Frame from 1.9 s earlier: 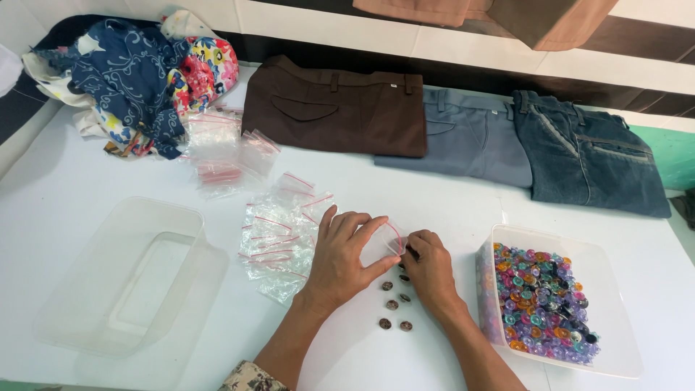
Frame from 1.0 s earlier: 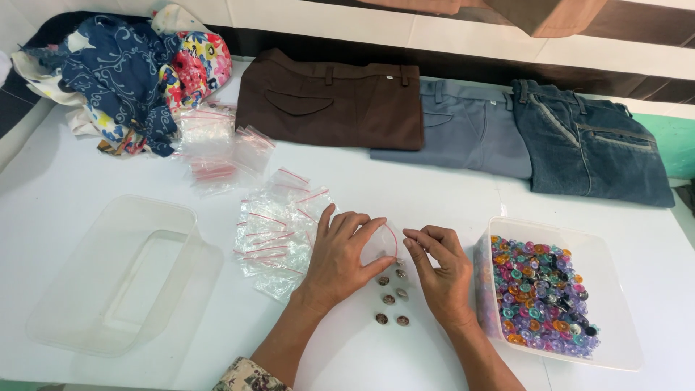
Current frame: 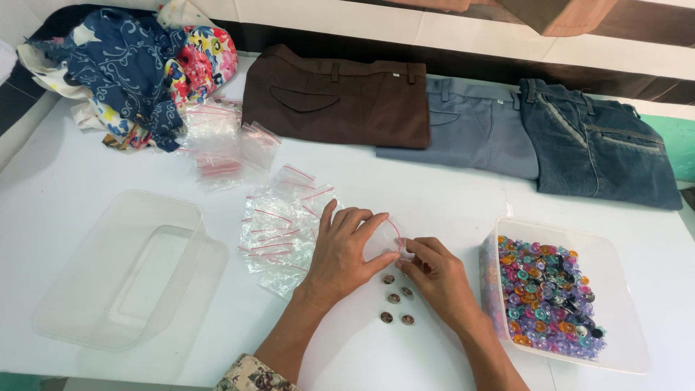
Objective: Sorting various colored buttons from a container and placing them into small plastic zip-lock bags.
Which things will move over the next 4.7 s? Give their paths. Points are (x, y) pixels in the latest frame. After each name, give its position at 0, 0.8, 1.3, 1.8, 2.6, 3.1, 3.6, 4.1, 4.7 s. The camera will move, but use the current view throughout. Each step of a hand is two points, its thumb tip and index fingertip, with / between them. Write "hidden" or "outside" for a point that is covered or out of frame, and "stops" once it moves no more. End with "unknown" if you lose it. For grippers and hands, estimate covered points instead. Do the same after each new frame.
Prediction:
round metal button: (403, 260) (416, 242) hidden hidden hidden hidden hidden hidden hidden
round metal button: (408, 270) (408, 270) (408, 270) (408, 270) (404, 267) (403, 260) (419, 243) (413, 244) (387, 241)
right hand: (401, 263)/(398, 248) (418, 243)/(414, 235) (418, 248)/(414, 233) (418, 249)/(414, 234) (390, 277)/(390, 258) (403, 264)/(398, 257) (421, 249)/(418, 239) (420, 251)/(415, 241) (417, 254)/(412, 239)

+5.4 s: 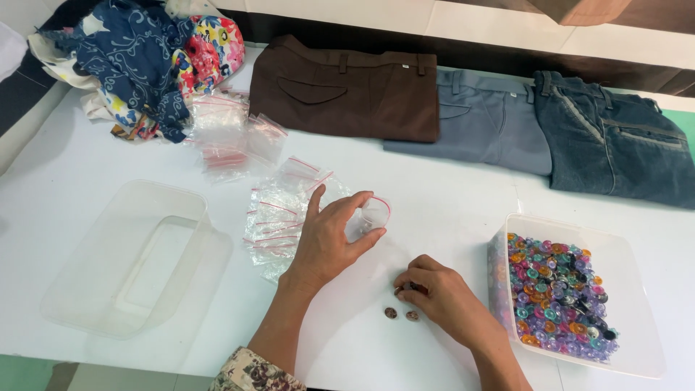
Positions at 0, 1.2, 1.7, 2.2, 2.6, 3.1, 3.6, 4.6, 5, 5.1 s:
small clear zip-lock bag with red seal: (368, 219) (390, 243) (394, 247) (395, 248) (395, 249) (383, 237) (383, 237) (395, 251) stops
round metal button: (397, 292) (407, 283) (427, 246) (420, 246) hidden hidden hidden hidden hidden hidden
round metal button: (390, 313) (390, 313) (390, 313) (390, 313) (390, 313) (390, 313) (391, 313) (428, 251) stops
left hand: (381, 231)/(370, 198) (399, 257)/(396, 224) (402, 260)/(401, 227) (403, 262)/(402, 228) (405, 262)/(403, 228) (395, 252)/(391, 217) (394, 252)/(390, 219) (403, 264)/(404, 233) stops
right hand: (401, 292)/(396, 293) (413, 280)/(402, 282) (434, 252)/(428, 241) (428, 254)/(423, 241) (430, 254)/(424, 241) (407, 282)/(402, 272) (394, 315)/(388, 319) (428, 258)/(425, 247) stops

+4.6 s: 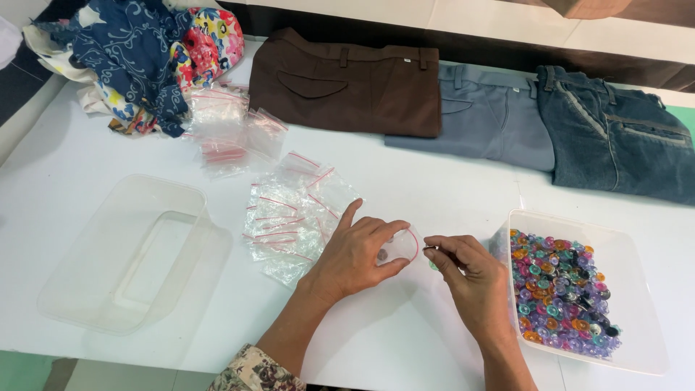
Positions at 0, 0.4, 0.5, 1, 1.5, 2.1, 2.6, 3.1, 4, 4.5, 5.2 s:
small clear zip-lock bag with red seal: (396, 247) (397, 247) (397, 247) (398, 250) (396, 247) (403, 256) (396, 237) (409, 223) (413, 226) (425, 237) (418, 242)
left hand: (405, 260)/(406, 229) (405, 261)/(407, 230) (406, 261)/(407, 231) (408, 264)/(410, 233) (406, 262)/(406, 230) (411, 272)/(414, 239) (410, 255)/(401, 221) (411, 244)/(388, 215) (398, 231)/(399, 232) (408, 248)/(408, 249) (405, 243)/(406, 244)
right hand: (430, 254)/(427, 243) (429, 254)/(425, 241) (429, 254)/(425, 240) (436, 246)/(431, 235) (447, 293)/(441, 272) (448, 277)/(439, 265) (436, 261)/(435, 241) (402, 240)/(403, 241) (409, 248)/(405, 237) (419, 245)/(416, 236) (423, 242)/(416, 238)

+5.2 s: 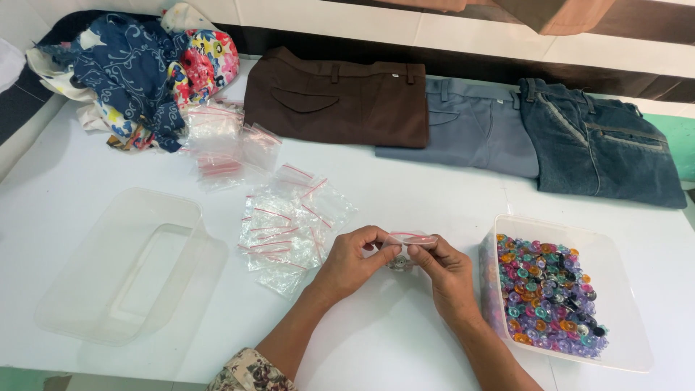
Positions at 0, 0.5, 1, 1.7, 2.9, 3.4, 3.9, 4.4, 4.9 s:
small clear zip-lock bag with red seal: (408, 249) (402, 252) (406, 254) (404, 253) (252, 249) (152, 283) (146, 307) (143, 318) (144, 319)
left hand: (396, 250)/(397, 250) (396, 244)/(396, 242) (399, 248)/(399, 250) (396, 258)/(392, 250) (144, 333)/(118, 310) (149, 331)/(90, 305) (145, 331)/(68, 302) (147, 332)/(67, 305) (82, 388)/(85, 373)
right hand: (413, 249)/(406, 244) (410, 253)/(404, 242) (420, 251)/(413, 249) (403, 255)/(404, 250) (232, 254)/(229, 247) (119, 293)/(123, 288) (105, 325)/(120, 314) (92, 346)/(114, 323) (219, 353)/(206, 315)

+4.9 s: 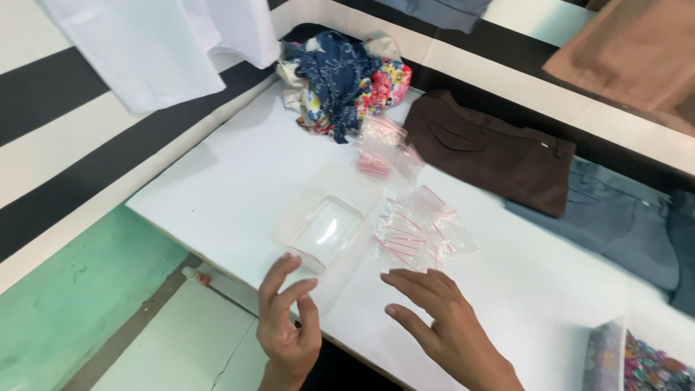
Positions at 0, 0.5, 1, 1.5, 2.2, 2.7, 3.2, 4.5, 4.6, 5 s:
left hand: (303, 290)/(316, 280) (568, 351)/(599, 356) outside/(634, 366) (632, 376)/(652, 364) outside/(680, 369) outside/(634, 371) outside (670, 367)/(684, 367) (660, 364)/(668, 369) (659, 378)/(646, 377)
right hand: (392, 311)/(383, 279) outside outside/(678, 386) outside outside outside outside outside outside outside

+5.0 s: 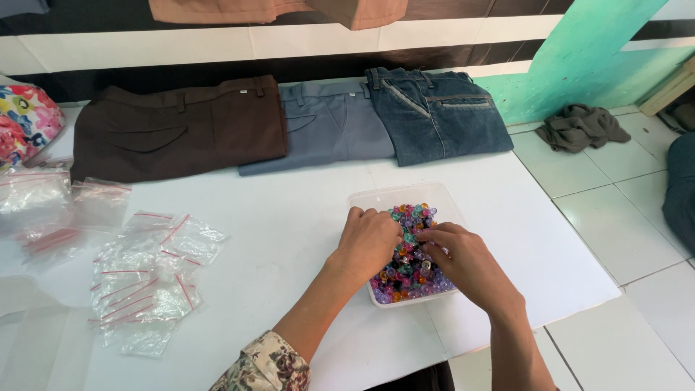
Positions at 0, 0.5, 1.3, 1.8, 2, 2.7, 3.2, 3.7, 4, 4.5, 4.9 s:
dark brown round button: hidden hidden (297, 239) (256, 252) (258, 253) stops
dark brown round button: hidden hidden (341, 243) (270, 250) (273, 250) stops
left hand: (395, 237)/(391, 241) (386, 240)/(382, 251) (298, 253)/(306, 231) (251, 259)/(262, 246) (253, 258)/(263, 243) (256, 258)/(260, 238) (260, 246)/(249, 217) (396, 226)/(407, 220) (388, 231)/(395, 228) (391, 228)/(391, 232) (407, 229)/(402, 233)
right hand: (427, 248)/(417, 241) (421, 252)/(416, 242) (341, 253)/(333, 235) (279, 253)/(271, 247) (279, 254)/(272, 240) (281, 255)/(271, 244) (295, 283)/(277, 274) (434, 233)/(423, 225) (424, 240)/(415, 235) (424, 229)/(421, 221) (430, 227)/(425, 218)

